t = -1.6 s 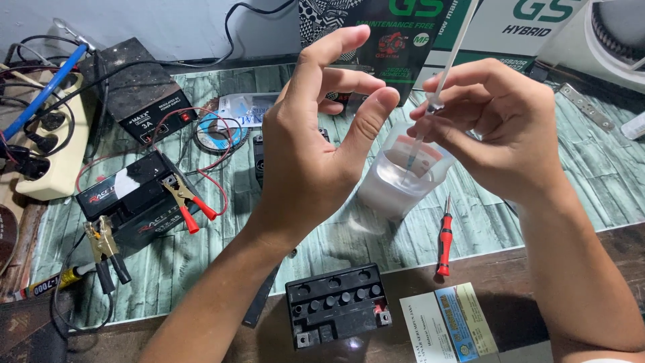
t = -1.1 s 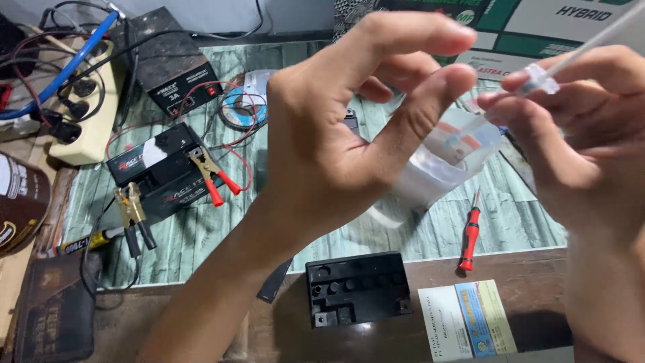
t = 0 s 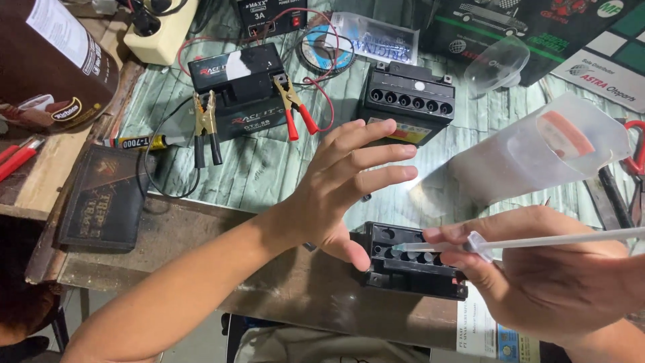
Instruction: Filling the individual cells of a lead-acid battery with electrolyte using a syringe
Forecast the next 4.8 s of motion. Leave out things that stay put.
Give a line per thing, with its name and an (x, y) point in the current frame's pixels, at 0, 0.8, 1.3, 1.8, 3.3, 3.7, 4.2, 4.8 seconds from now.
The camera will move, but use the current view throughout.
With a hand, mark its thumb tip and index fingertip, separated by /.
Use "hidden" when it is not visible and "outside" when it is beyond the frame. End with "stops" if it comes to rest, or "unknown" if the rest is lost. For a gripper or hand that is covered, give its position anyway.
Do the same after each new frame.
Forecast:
clear plastic syringe with white plunger: (469, 246) (444, 258) (439, 262) (449, 263) (443, 264) (437, 263) (435, 257) outside
left hand: (361, 271)/(409, 175) (363, 249)/(404, 169) (357, 258)/(405, 170) (364, 263)/(407, 173) (362, 262)/(408, 177) (361, 261)/(410, 177) (361, 261)/(410, 177) (374, 248)/(414, 176)
right hand: (458, 261)/(437, 252) (569, 250)/(447, 256) (512, 270)/(441, 259) (429, 273)/(532, 271) (440, 276)/(494, 271) (432, 275)/(472, 269) (429, 267)/(466, 259) outside

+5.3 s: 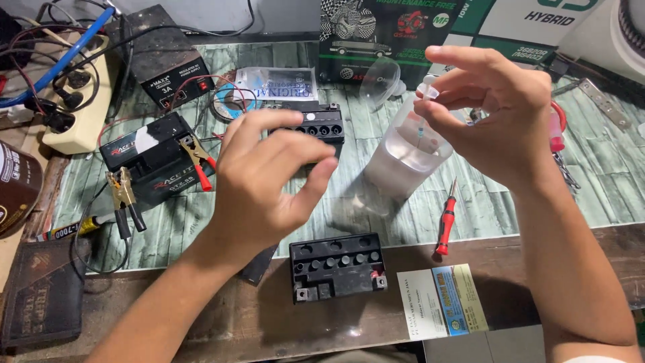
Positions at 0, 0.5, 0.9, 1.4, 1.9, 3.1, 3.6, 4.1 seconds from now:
clear plastic syringe with white plunger: (425, 104) (412, 118) (405, 122) (406, 118) (400, 115) (432, 90) (441, 88) (491, 109)
left hand: (330, 156)/(327, 160) (408, 104)/(402, 97) (398, 111)/(395, 108) (413, 91)/(404, 93) (404, 76)/(394, 77) (403, 94)/(385, 78) (402, 88)/(383, 69) (277, 42)/(221, 70)
right hand: (414, 103)/(431, 56) (404, 122)/(418, 66) (396, 130)/(409, 73) (395, 131)/(412, 73) (395, 133)/(409, 75) (412, 107)/(456, 42) (423, 104)/(444, 64) (487, 116)/(477, 109)

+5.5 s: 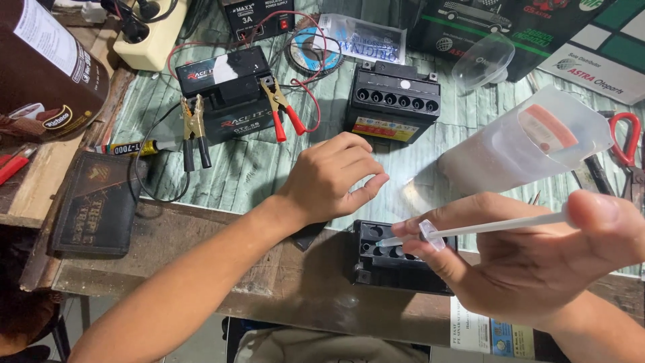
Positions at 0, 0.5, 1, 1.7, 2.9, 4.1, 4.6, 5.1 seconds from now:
clear plastic syringe with white plunger: (425, 236) (422, 231) (413, 234) (412, 240) (410, 238) (405, 241) (450, 241) outside
left hand: (385, 175)/(376, 176) (385, 171)/(382, 167) (385, 173)/(385, 168) (385, 174)/(384, 170) (385, 173)/(385, 168) (387, 174)/(384, 169) (387, 174)/(384, 169) (389, 170)/(389, 167)
right hand: (416, 241)/(429, 206) (551, 202)/(422, 231) (505, 216)/(422, 229) (411, 249)/(473, 214) (405, 250)/(444, 229) (395, 248)/(432, 240) (455, 246)/(502, 216) outside

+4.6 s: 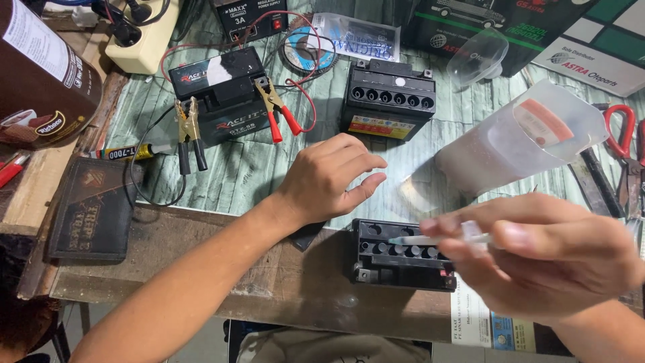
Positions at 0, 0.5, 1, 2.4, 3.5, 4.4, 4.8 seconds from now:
clear plastic syringe with white plunger: (448, 240) outside (609, 98) (575, 99) (584, 108) (595, 103) (593, 101)
left hand: (383, 174)/(380, 169) (385, 169)/(386, 167) (454, 150)/(457, 148) (601, 97)/(578, 94) outside (621, 126)/(609, 97) (605, 114)/(609, 99)
right hand: (454, 245)/(500, 214) outside (584, 97)/outside (539, 120)/(557, 113) (529, 130)/(556, 133) (551, 128)/(593, 120) (547, 133)/(588, 117)

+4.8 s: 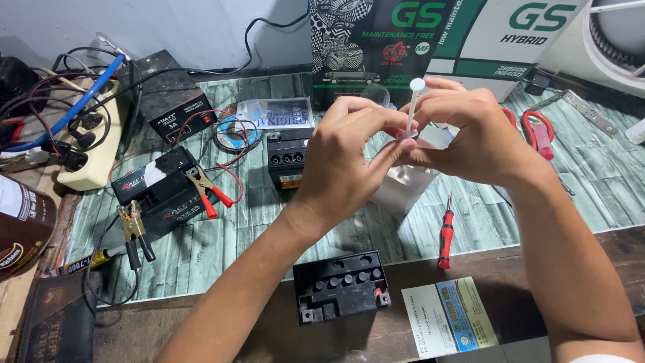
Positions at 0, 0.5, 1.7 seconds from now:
clear plastic syringe with white plunger: (407, 132) (423, 118) (534, 165)
left hand: (411, 140)/(406, 131) (412, 129)/(401, 77) (364, 163)/(342, 151)
right hand: (395, 158)/(416, 141) (403, 141)/(435, 130) (474, 183)/(516, 149)

